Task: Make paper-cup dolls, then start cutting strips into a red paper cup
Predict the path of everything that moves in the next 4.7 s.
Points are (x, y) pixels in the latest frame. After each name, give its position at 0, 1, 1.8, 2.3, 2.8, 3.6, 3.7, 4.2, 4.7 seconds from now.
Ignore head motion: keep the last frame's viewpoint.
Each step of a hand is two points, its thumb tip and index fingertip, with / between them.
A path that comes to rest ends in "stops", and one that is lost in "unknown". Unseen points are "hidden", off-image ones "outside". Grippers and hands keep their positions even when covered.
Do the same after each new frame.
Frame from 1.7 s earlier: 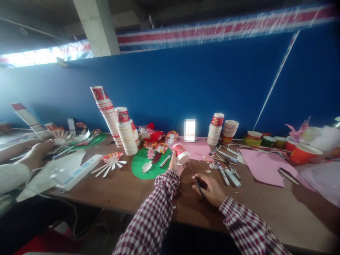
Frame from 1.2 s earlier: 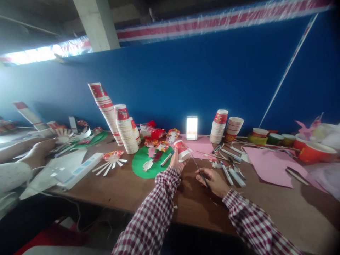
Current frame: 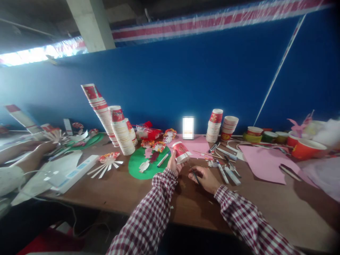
red and white paper cup: (181, 152) (178, 153) (177, 153) (185, 152) (196, 162) (193, 174) (193, 174) (192, 169) (190, 167)
black-handled scissors: (195, 175) (194, 175) (194, 175) (206, 164) (209, 165) (205, 168) (205, 168) (218, 173) (214, 182)
left hand: (175, 150)/(183, 151) (173, 150)/(179, 150) (172, 150)/(178, 150) (186, 157)/(185, 154) (186, 157)/(192, 153) (196, 171)/(195, 170) (197, 170)/(193, 170) (193, 163)/(190, 164) (192, 162)/(191, 162)
right hand: (189, 176)/(189, 173) (189, 178)/(189, 174) (190, 178)/(190, 174) (197, 166)/(200, 158) (201, 168)/(204, 154) unknown

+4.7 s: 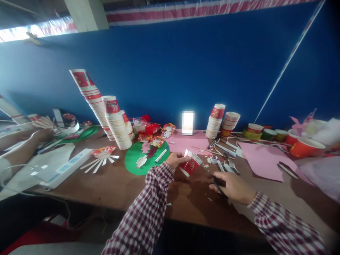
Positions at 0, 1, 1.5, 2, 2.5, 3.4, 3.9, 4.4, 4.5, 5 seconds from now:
red and white paper cup: (190, 164) (192, 166) (192, 166) (193, 166) (193, 167) (193, 167) (193, 167) (194, 161) (194, 162) (197, 162)
black-handled scissors: (214, 178) (211, 172) (211, 172) (211, 172) (211, 172) (212, 171) (213, 170) (212, 159) stops
left hand: (192, 158)/(191, 158) (195, 162)/(194, 163) (197, 162)/(194, 164) (197, 163)/(193, 165) (196, 163)/(194, 164) (197, 163)/(194, 164) (197, 163)/(194, 164) (193, 159)/(193, 158) (193, 158)/(193, 158) (195, 159)/(193, 152)
right hand: (209, 185)/(219, 186) (206, 178)/(206, 175) (207, 178)/(207, 176) unknown

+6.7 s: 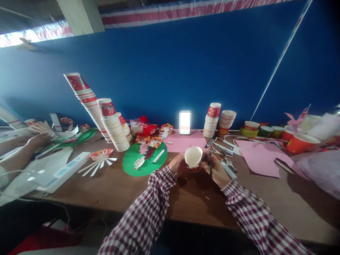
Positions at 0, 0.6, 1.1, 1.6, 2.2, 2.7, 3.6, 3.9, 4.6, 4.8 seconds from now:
red and white paper cup: (193, 158) (192, 157) (187, 152) (189, 154) (192, 157) stops
left hand: (190, 153)/(196, 152) (197, 173)/(196, 155) (192, 163)/(185, 149) unknown
right hand: (201, 163)/(200, 152) (204, 160)/(202, 152) (206, 164)/(207, 154) (206, 166)/(205, 156) (206, 166)/(205, 157) (207, 166)/(205, 158) (207, 168)/(207, 163) (208, 168)/(208, 166) (211, 169)/(211, 168) (211, 170)/(212, 168)

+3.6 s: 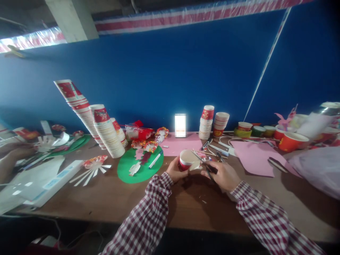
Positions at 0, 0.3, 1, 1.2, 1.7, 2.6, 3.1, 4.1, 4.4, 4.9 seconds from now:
black-handled scissors: (205, 165) (206, 166) (208, 166) (209, 168) stops
left hand: (192, 171)/(189, 156) (193, 171)/(189, 156) (193, 172)/(189, 156) (193, 172)/(189, 157) (193, 172)/(190, 156) (194, 174)/(191, 158) (193, 175)/(192, 159) stops
right hand: (203, 171)/(203, 166) (204, 171)/(204, 168) (206, 172)/(207, 171) stops

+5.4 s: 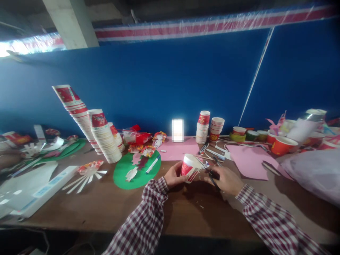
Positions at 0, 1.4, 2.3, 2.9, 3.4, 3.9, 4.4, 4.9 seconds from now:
red and white paper cup: (190, 166) (191, 170) (192, 171) (191, 169) (189, 163) (185, 164) (184, 161) (188, 165)
left hand: (190, 179)/(192, 163) (190, 184)/(192, 167) (189, 184)/(193, 169) (187, 180)/(190, 166) (184, 172)/(183, 160) (174, 157)/(180, 161) (171, 155)/(182, 162) (176, 158)/(187, 166)
right hand: (205, 178)/(206, 174) (208, 178)/(207, 175) (209, 181)/(212, 179) (205, 169)/(204, 167) (206, 168)/(205, 166) (201, 171)/(200, 163) (199, 174)/(198, 163) (198, 175)/(200, 169)

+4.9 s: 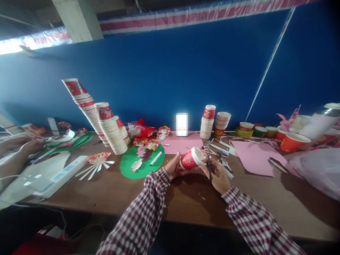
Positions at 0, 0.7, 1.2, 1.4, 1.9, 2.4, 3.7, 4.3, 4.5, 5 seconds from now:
red and white paper cup: (191, 159) (189, 159) (186, 153) (185, 154) (186, 150) (189, 153) stops
black-handled scissors: (209, 164) (203, 172) (210, 168) (210, 171) (207, 169) stops
left hand: (179, 151)/(190, 159) (181, 153)/(187, 154) (181, 157)/(181, 146) (180, 156)/(178, 146) (183, 158)/(179, 146) (186, 162)/(183, 147) stops
right hand: (201, 168)/(203, 162) (198, 173)/(199, 166) (202, 168)/(202, 165) (204, 171)/(202, 171) stops

